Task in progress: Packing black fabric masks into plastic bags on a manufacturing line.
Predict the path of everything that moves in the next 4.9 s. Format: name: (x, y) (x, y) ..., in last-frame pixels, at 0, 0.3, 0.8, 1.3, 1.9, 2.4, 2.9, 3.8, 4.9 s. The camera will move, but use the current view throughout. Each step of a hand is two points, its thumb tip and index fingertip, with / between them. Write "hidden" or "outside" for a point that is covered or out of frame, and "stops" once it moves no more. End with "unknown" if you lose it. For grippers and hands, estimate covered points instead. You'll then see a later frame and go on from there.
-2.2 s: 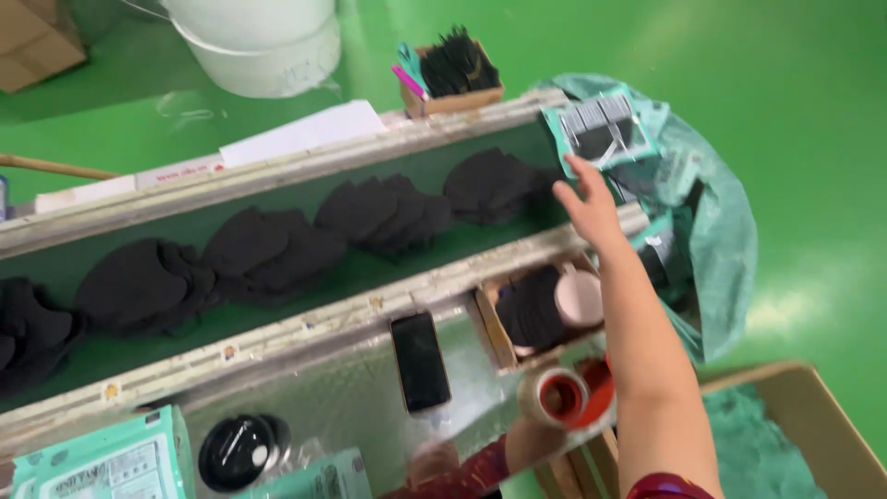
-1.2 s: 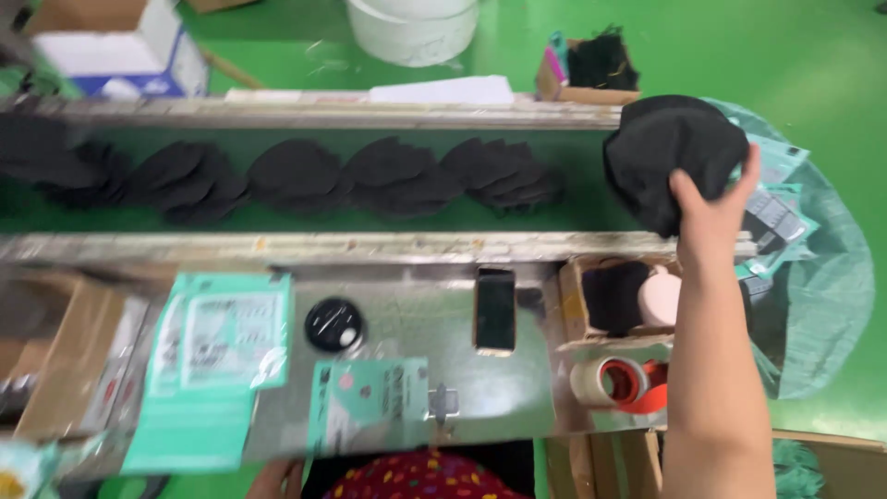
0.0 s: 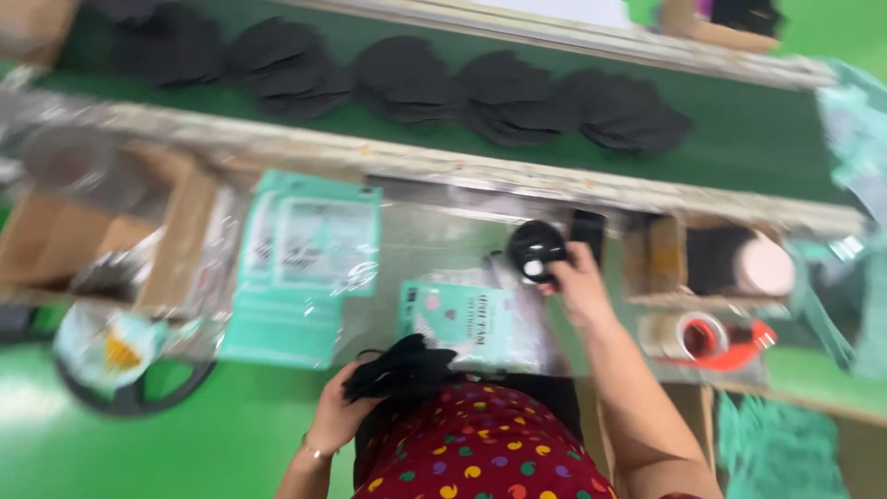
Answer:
round black lid: (535, 251) (736, 249) (715, 273) stops
stack of black masks: (402, 371) (447, 337) (502, 287) (493, 305) (500, 288) (495, 282) (466, 321) (495, 318) (804, 127)
teal plastic mask bag: hidden hidden hidden (329, 260) (338, 264) (404, 281) (451, 313) (484, 312) (808, 114)
left hand: (386, 396)/(385, 371) (421, 358)/(421, 337) (472, 313)/(473, 265) (457, 301)/(462, 266) (339, 225)/(328, 219) (435, 308)/(452, 299) (463, 271)/(462, 267) (487, 289)/(479, 284) (457, 280)/(457, 258)
right hand: (554, 261)/(559, 247) (742, 264)/(766, 256) (497, 316)/(523, 256) (491, 313)/(486, 280) (501, 310)/(492, 284) (472, 299)/(472, 279) (478, 326)/(475, 322) (489, 293)/(489, 289) (713, 132)/(763, 108)

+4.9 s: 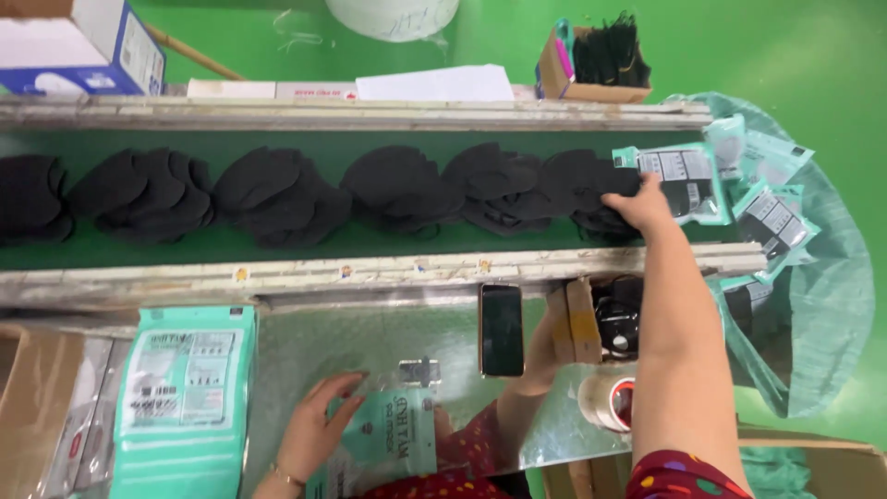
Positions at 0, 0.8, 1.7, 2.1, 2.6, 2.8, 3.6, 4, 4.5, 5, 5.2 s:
stack of black masks: (675, 194) (586, 302) (586, 302) (586, 302) (586, 302) (586, 302) (586, 302) hidden hidden hidden hidden
stack of black masks: (585, 189) (383, 391) (415, 393) (405, 395) (407, 380) (357, 440) (386, 424) (754, 186) (715, 223) stops
stack of black masks: (499, 187) (499, 187) (499, 187) (499, 187) (499, 187) (499, 187) (499, 187) (499, 187) (641, 163) (378, 359) (379, 393)
teal plastic mask bag: (675, 183) (619, 243) (619, 243) (619, 243) (619, 243) (619, 243) (619, 243) hidden hidden hidden hidden
teal plastic mask bag: (187, 381) (187, 381) (267, 401) (298, 391) (344, 439) (345, 441) (378, 429) (717, 216) (617, 289) stops
left hand: (359, 402)/(358, 377) (378, 422)/(363, 354) (312, 388)/(316, 379) (350, 399)/(357, 385) (354, 381)/(346, 361) (368, 380)/(369, 380) (388, 383)/(385, 378) (335, 388)/(328, 356) (337, 419)/(339, 392) (363, 385)/(365, 345) (379, 426)/(369, 353)
right hand: (606, 198)/(647, 170) (403, 445)/(418, 360) (421, 413)/(419, 391) (408, 406)/(405, 383) (412, 393)/(406, 375) (403, 421)/(395, 410) (418, 380)/(423, 374) (686, 208)/(687, 189) (635, 186)/(655, 161) (428, 406)/(442, 331) (406, 414)/(408, 353)

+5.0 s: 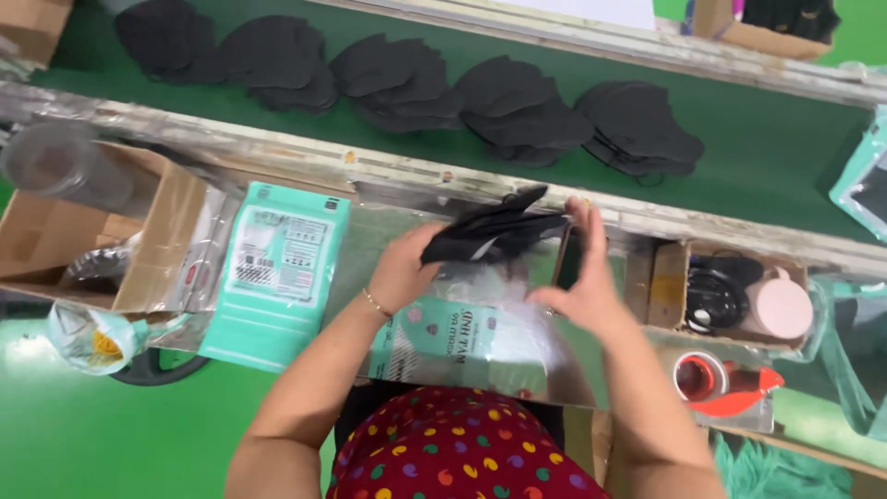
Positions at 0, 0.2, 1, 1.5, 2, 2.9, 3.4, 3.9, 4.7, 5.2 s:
stack of black masks: (496, 231) (473, 272) (466, 315) (483, 297) (510, 256) (423, 307) (440, 327) (480, 317) outside outside
stack of black masks: (638, 128) (638, 128) (638, 128) (638, 128) (638, 128) (638, 128) (638, 128) (638, 128) (638, 128) (576, 192)
teal plastic mask bag: (281, 255) (281, 255) (281, 255) (308, 255) (415, 240) (420, 294) (436, 324) (481, 315) outside outside
left hand: (443, 266)/(454, 229) (449, 308)/(456, 238) (449, 299)/(463, 263) (342, 206)/(329, 201) (432, 290)/(443, 283) (459, 252)/(442, 249) (476, 281)/(468, 276) (487, 282)/(476, 276) (448, 265)/(454, 250) (484, 274)/(502, 265)
right hand: (518, 296)/(554, 227) (477, 305)/(492, 249) (492, 297)/(481, 270) (496, 303)/(491, 283) (491, 269)/(495, 253) (477, 297)/(477, 285) (482, 285)/(480, 276) (492, 286)/(496, 276) (682, 114)/(724, 93) (574, 243)/(629, 202)

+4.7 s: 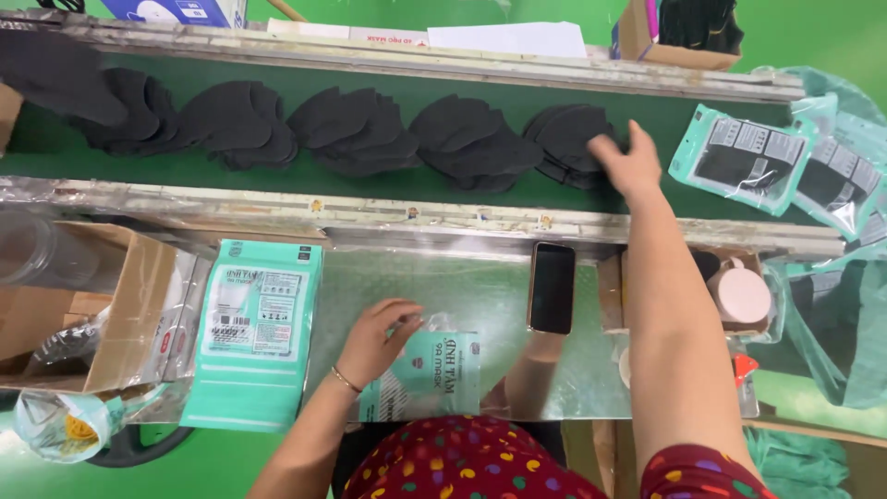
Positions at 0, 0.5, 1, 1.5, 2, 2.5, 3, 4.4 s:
stack of black masks: (571, 144) (515, 238) (437, 342) (465, 341) (459, 345) (442, 316) (412, 379) (707, 216)
stack of black masks: (471, 141) (471, 141) (471, 141) (471, 141) (471, 141) (471, 141) (471, 141) (563, 143)
teal plastic mask bag: (256, 313) (256, 313) (256, 313) (254, 354) (258, 345) (364, 325) (383, 382) (697, 215)
left hand: (416, 326)/(419, 310) (451, 328)/(465, 318) (430, 362)/(423, 300) (295, 295)/(284, 294) (309, 294)/(301, 292) (412, 359)/(419, 348) (426, 332)/(428, 327) (414, 338)/(410, 311)
right hand: (603, 146)/(635, 122) (527, 283)/(571, 235) (439, 363)/(455, 291) (477, 353)/(462, 336) (462, 343)/(458, 318) (438, 337)/(437, 319) (433, 371)/(430, 357) (582, 189)/(577, 143)

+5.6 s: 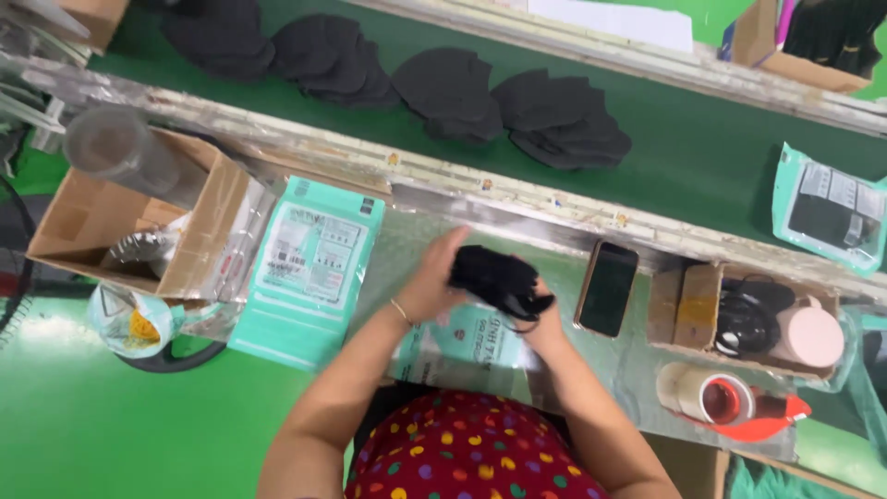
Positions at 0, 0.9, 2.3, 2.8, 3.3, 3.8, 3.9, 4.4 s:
stack of black masks: (499, 281) (528, 259) (498, 282) (511, 269) (543, 258) (550, 259) (511, 271) (518, 267)
teal plastic mask bag: (313, 254) (313, 254) (313, 254) (314, 242) (331, 237) (325, 239) (320, 236) (452, 271)
left hand: (477, 297)/(471, 230) (487, 249)/(494, 220) (476, 297)/(485, 243) (358, 209)/(354, 197) (355, 203)/(346, 196) (346, 198)/(337, 197) (350, 202)/(343, 195) (455, 310)/(472, 303)
right hand: (500, 295)/(508, 262) (544, 269)/(535, 257) (491, 314)/(519, 272) (524, 299)/(519, 277) (540, 275)/(529, 259) (531, 279)/(537, 262) (524, 286)/(528, 271) (498, 288)/(499, 272)

